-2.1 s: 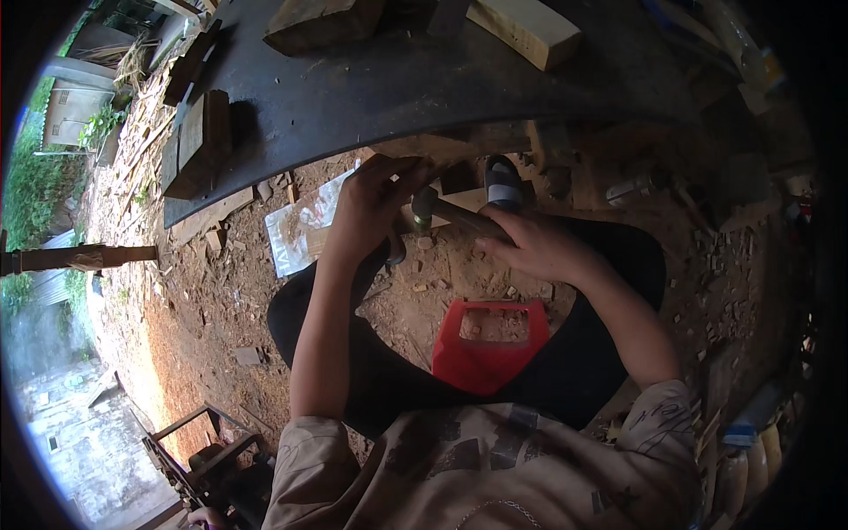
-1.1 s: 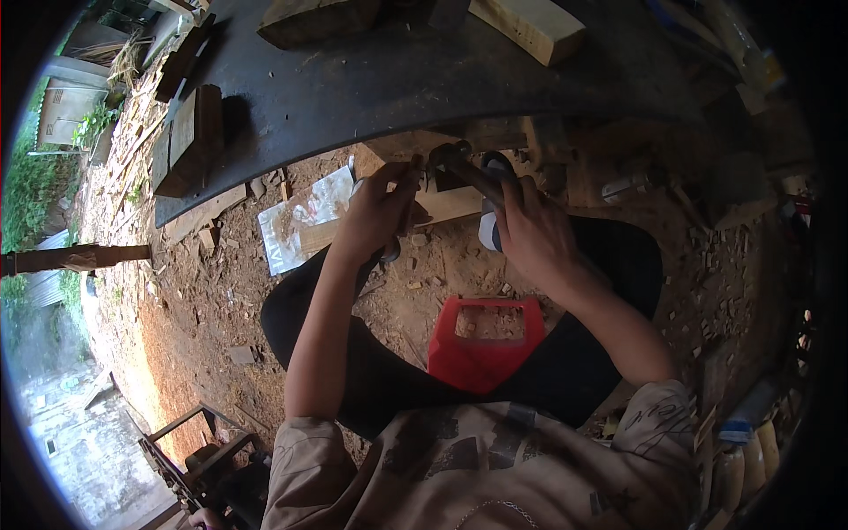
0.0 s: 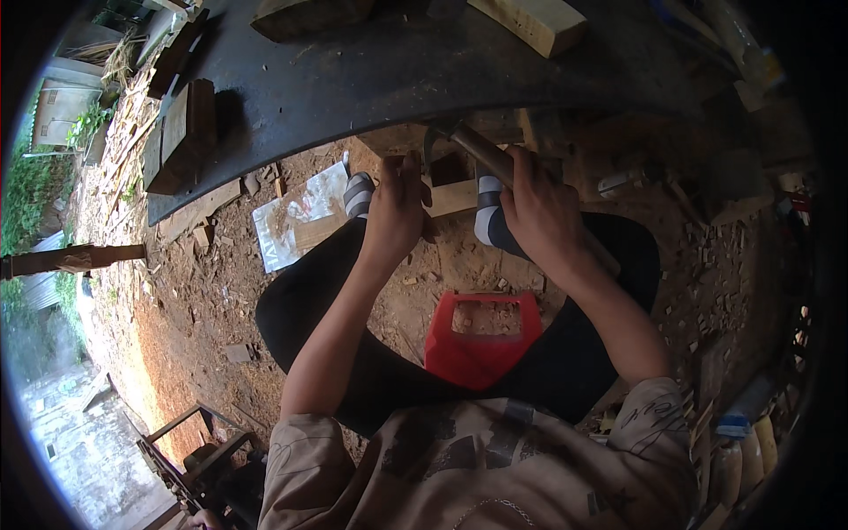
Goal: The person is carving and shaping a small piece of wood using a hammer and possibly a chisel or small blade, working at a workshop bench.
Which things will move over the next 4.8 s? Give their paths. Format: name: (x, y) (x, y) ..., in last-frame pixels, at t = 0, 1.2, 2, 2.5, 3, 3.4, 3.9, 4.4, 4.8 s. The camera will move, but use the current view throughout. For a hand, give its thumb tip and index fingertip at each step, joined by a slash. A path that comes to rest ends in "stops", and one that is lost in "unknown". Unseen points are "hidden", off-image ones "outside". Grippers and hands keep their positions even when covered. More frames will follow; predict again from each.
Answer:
claw hammer with wooden handle: (498, 162) (558, 228) (519, 230) (419, 240) (411, 228) (384, 233) (365, 240) (306, 171) hidden
small narrow wooden strip: (416, 170) (403, 288) (362, 236) (319, 244) (311, 231) (303, 239) (300, 247) (219, 216) hidden
left hand: (419, 164)/(415, 164) (399, 273)/(415, 284) (343, 265)/(373, 269) (301, 253)/(337, 261) (295, 252)/(340, 251) (288, 259)/(333, 252) (284, 267)/(328, 259) (206, 249)/(263, 227) unknown
right hand: (515, 190)/(520, 157) (592, 277)/(607, 221) (545, 267)/(562, 227) (450, 280)/(443, 227) (462, 275)/(435, 212) (454, 274)/(399, 215) (449, 280)/(371, 229) (429, 227)/(264, 129) unknown

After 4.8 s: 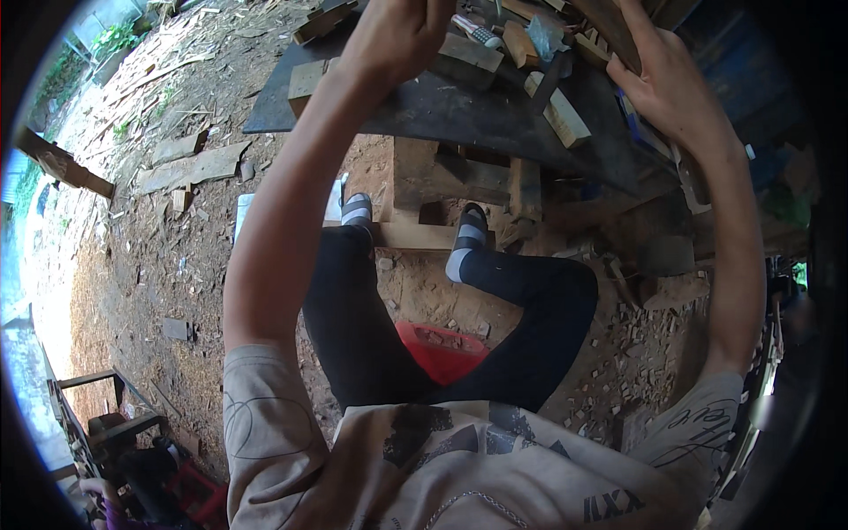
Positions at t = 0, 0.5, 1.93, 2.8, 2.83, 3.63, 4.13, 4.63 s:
claw hammer with wooden handle: (612, 26) (603, 90) (593, 205) (606, 215) (608, 212) (534, 239) (520, 252) (522, 268)
small narrow wooden strip: hidden hidden (531, 133) (529, 147) (531, 145) (542, 167) (541, 186) (537, 196)
left hand: outside/(427, 18) (448, 1)/(433, 45) (523, 139)/(508, 160) (528, 162)/(514, 176) (527, 157)/(512, 173) (544, 139)/(532, 126) (517, 179)/(528, 141) (517, 192)/(533, 150)
right hand: (619, 61)/outside (609, 117)/(619, 75) (571, 219)/(595, 204) (593, 252)/(614, 209) (593, 247)/(614, 208) (506, 230)/(509, 243) (490, 230)/(490, 242) (494, 242)/(500, 218)

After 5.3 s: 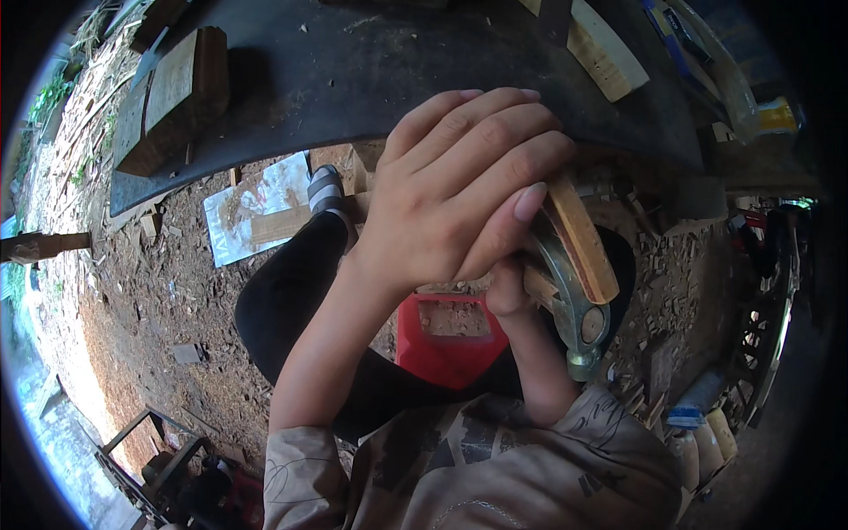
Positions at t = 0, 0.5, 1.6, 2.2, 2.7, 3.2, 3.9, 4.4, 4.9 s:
claw hammer with wooden handle: (546, 289) (542, 304) (537, 307) (535, 291) (555, 324) (539, 289) (569, 332) (548, 305) (531, 283)
small narrow wooden strip: (578, 235) (571, 272) (516, 126) (568, 277) (587, 338) (571, 296) (542, 118) (573, 276) (578, 275)
left hand: (534, 185)/(558, 137) (573, 236)/(570, 188) (649, 228)/(607, 242) (648, 208)/(596, 207) (680, 228)/(614, 232) (651, 187)/(593, 205) (701, 241)/(636, 248) (637, 175)/(587, 188) (633, 160)/(574, 191)
right hand: (482, 250)/(502, 206) (482, 241)/(502, 199) (475, 216)/(504, 162) (465, 222)/(493, 170) (470, 228)/(490, 182) (463, 226)/(486, 198) (467, 235)/(490, 201) unknown

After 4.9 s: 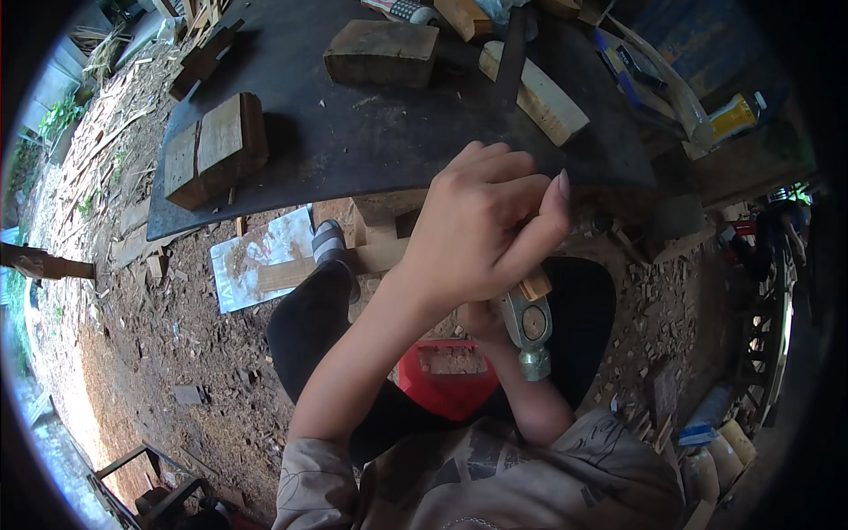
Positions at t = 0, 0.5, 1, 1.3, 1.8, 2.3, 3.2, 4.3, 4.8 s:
claw hammer with wooden handle: (517, 315) (524, 337) (482, 318) (513, 295) (441, 327) (422, 292) (447, 294) (466, 323) (467, 329)
small narrow wooden strip: (534, 284) (536, 292) (458, 297) (435, 298) (411, 299) (416, 325) (429, 319) (417, 324) (418, 327)
left hand: (564, 189)/(526, 221) (565, 198)/(542, 216) (475, 127)/(439, 185) (393, 179)/(392, 226) (420, 298)/(407, 302) (426, 324)/(413, 326) (441, 324)/(431, 324) (427, 327)/(420, 329) (428, 329)/(422, 328)
right hand: (463, 300)/(479, 278) (451, 328)/(461, 310) (455, 305)/(458, 310) (483, 287)/(493, 301) (424, 327)/(429, 318) (429, 303)/(436, 295) (455, 303)/(464, 302) (472, 349)/(475, 343) (476, 345)/(479, 348)

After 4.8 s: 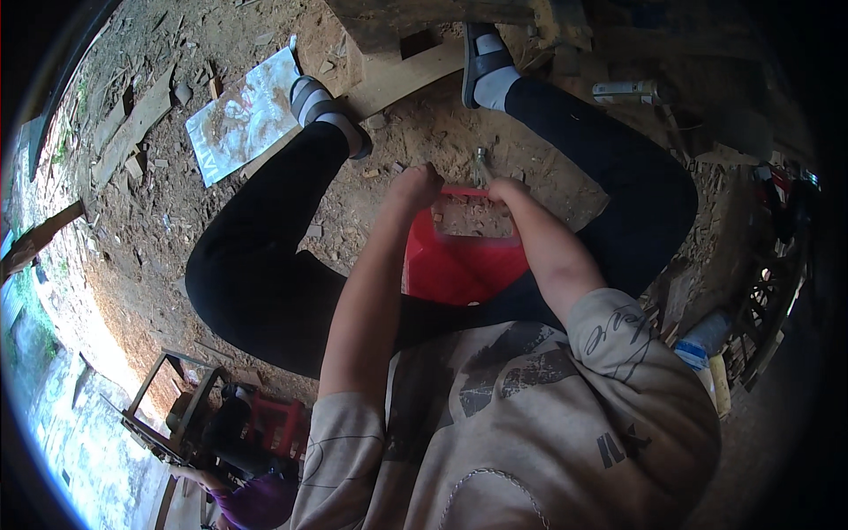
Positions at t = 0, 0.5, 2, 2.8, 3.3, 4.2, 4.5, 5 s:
claw hammer with wooden handle: (488, 178) (489, 169) (523, 190) (474, 164) (482, 163) (469, 159) (467, 141) (476, 140)
small narrow wooden strip: (431, 172) (434, 170) (413, 164) (397, 153) (386, 78) (394, 95) (394, 97) (385, 90)
left hand: (442, 176)/(435, 175) (444, 177)/(434, 179) (421, 147)/(432, 155) (390, 129)/(381, 130) (390, 72)/(380, 73) (391, 98)/(386, 92) (393, 97)/(383, 91) (386, 90)/(373, 88)
right hand: (497, 197)/(500, 201) (504, 181)/(505, 184) (580, 219)/(581, 232) (487, 200)/(491, 195) (496, 198)/(497, 200) (487, 197)/(488, 200) (489, 201)/(493, 192) (485, 225)/(485, 217)

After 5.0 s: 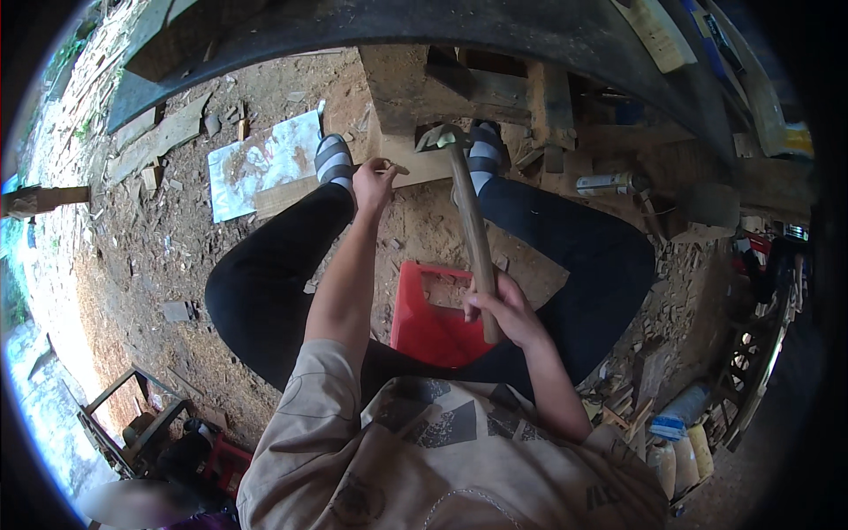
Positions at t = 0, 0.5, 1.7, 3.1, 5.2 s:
claw hammer with wooden handle: (472, 223) (495, 242) (474, 234) (457, 248) (515, 344)
small narrow wooden strip: (398, 168) (396, 146) (391, 169) (424, 150) (494, 236)
left hand: (399, 169)/(387, 164) (388, 136)/(378, 128) (400, 134)/(399, 125) (416, 136)/(431, 139) (513, 293)/(496, 192)
right hand: (472, 293)/(472, 288) (493, 272)/(494, 253) (468, 233)/(460, 242) (442, 272)/(446, 256) (576, 199)/(508, 217)

